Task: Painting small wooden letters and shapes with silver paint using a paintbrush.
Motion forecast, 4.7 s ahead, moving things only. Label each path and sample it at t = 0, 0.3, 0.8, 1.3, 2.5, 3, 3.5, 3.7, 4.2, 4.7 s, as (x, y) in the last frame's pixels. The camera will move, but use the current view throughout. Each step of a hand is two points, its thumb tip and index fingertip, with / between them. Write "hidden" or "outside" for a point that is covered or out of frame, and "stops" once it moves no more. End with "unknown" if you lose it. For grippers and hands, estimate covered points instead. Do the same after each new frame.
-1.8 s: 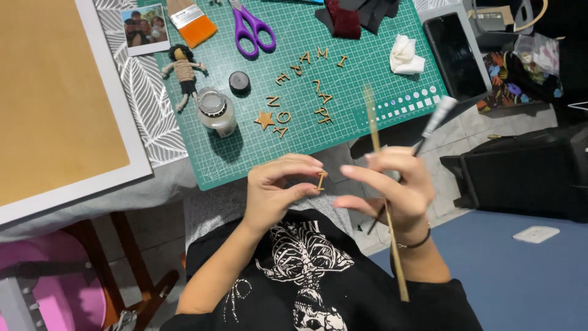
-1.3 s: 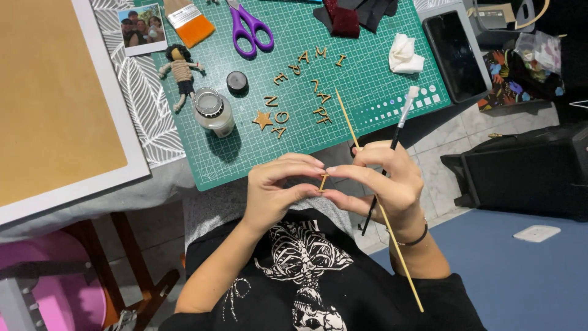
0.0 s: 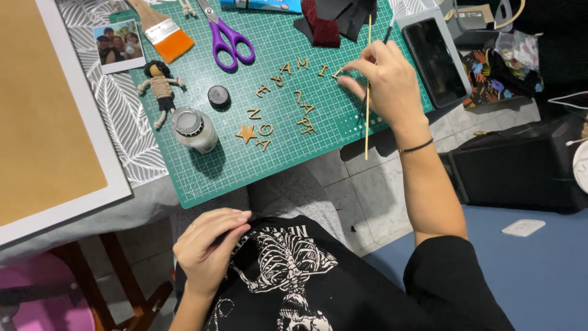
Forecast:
thin black paintbrush: (379, 60) (376, 62) (338, 44) (321, 64) (330, 149) (390, 123) (392, 84) (408, 105) (354, 180) (360, 196)
long wooden skewer: (367, 87) (368, 87) (342, 103) (332, 106) (308, 187) (360, 143) (360, 110) (348, 109) stops
wooden letter L: (299, 96) (299, 96) (299, 96) (298, 91) (265, 189) (266, 195) (251, 194) stops
left hand: (249, 223)/(246, 219) (253, 225)/(245, 217) (241, 220)/(246, 216) (254, 222)/(247, 204) (272, 188)/(269, 173) (273, 194)/(269, 180) (261, 195)/(252, 180) (270, 194)/(261, 179) stops
right hand: (338, 78)/(350, 69) (346, 67)/(356, 70) (313, 88)/(316, 83) (308, 87)/(316, 88) (300, 164)/(290, 166) (361, 122)/(352, 126) (374, 86)/(361, 81) (399, 133)/(371, 86) (320, 185)/(346, 177) (295, 199)/(311, 195)

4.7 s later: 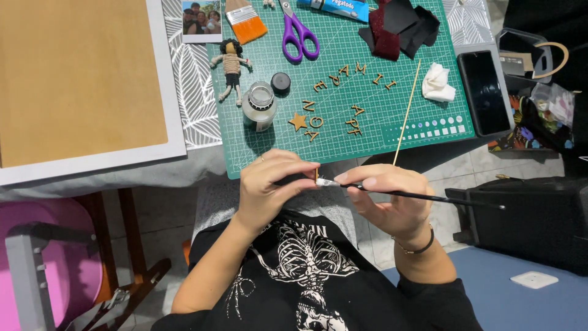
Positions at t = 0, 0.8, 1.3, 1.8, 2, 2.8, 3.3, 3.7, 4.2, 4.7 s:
thin black paintbrush: (411, 195) (401, 209) (403, 215) (423, 208) (415, 209) (429, 212) (426, 209) (423, 204) (429, 176) (429, 208)
wooden letter L: (317, 175) (316, 173) (316, 175) (317, 178) (317, 178) (317, 185) stops
right hand: (346, 188)/(362, 187) (341, 189)/(357, 193) (343, 193)/(357, 198) (358, 189)/(366, 191) (349, 192)/(357, 193) (361, 196)/(368, 197) (351, 197)/(361, 199) (353, 196)/(361, 195) (359, 184)/(373, 178) (354, 198)/(365, 202)

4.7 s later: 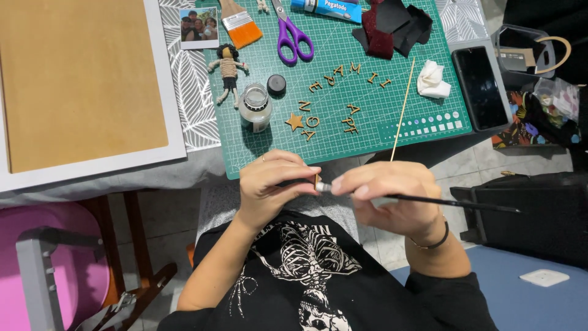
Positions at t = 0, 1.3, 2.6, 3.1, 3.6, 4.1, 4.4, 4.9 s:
thin black paintbrush: (418, 199) (369, 193) (422, 113) (452, 103) (388, 93) (395, 134) (384, 138) (387, 145)
wooden letter L: (316, 182) (337, 179) (404, 97) stops
wooden letter A: (353, 109) (353, 109) (353, 109) (353, 109) (352, 109) (337, 157) (325, 164) (302, 165)
left hand: (319, 187)/(316, 172) (338, 191)/(334, 164) (317, 177)/(316, 158) (315, 175)/(310, 167) (320, 182)/(314, 163) (326, 163)/(325, 150) (322, 168)/(322, 160) (295, 167)/(295, 163)
right hand: (346, 192)/(357, 194) (343, 183)/(344, 184) (406, 100)/(409, 102) (426, 91)/(413, 84) (358, 105)/(363, 105) (342, 145)/(348, 146) (335, 150)/(340, 151) (415, 191)/(358, 137)

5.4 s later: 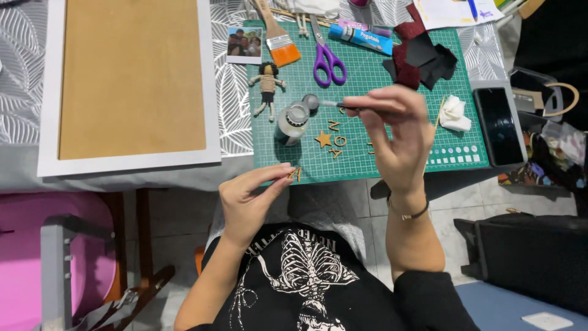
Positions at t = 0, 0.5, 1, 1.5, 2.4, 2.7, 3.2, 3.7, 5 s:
thin black paintbrush: (372, 108) (353, 80) (328, 82) (361, 64) (367, 69) (371, 72) (376, 148) (384, 187) (389, 186)
wooden letter A: (295, 174) (284, 172) (281, 173) (281, 172) (282, 172) (284, 169) (290, 168) (301, 169) (302, 174)
right hand: (363, 107)/(370, 91) (324, 95)/(331, 83) (306, 103)/(312, 87) (334, 82)/(340, 68) (342, 86)/(346, 69) (340, 87)/(346, 71) (361, 153)/(369, 139) (344, 182)/(348, 176) (349, 183)/(354, 176)

